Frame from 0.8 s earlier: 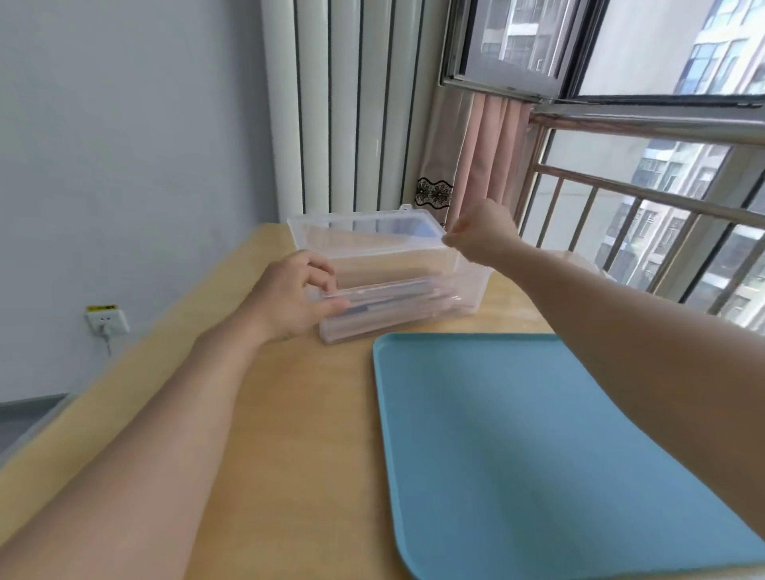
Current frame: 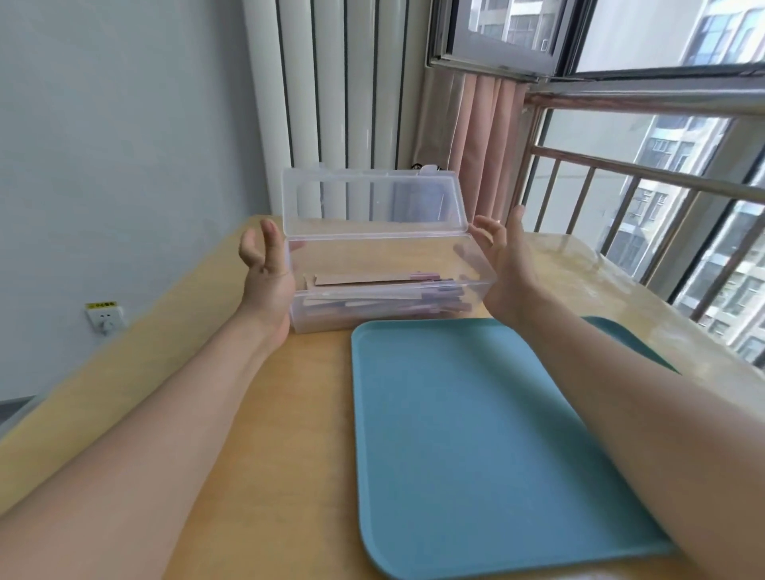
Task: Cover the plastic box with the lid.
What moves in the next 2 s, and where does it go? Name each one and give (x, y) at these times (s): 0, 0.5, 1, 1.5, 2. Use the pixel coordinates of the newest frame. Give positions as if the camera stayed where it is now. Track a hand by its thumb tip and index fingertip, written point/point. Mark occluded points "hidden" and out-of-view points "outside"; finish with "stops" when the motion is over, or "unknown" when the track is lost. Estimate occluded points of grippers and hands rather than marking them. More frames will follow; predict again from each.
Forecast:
clear plastic box with hinged lid: (385, 275) (391, 281) (383, 283) (381, 276) (508, 335)
left hand: (263, 214)/(264, 225) (254, 219)/(301, 228) (365, 258)/(358, 242) (353, 285)/(349, 244) (467, 329)/(468, 286)
right hand: (518, 207)/(467, 220) (520, 217)/(472, 236) (430, 244)/(431, 252) (425, 291)/(437, 239) (571, 352)/(572, 286)

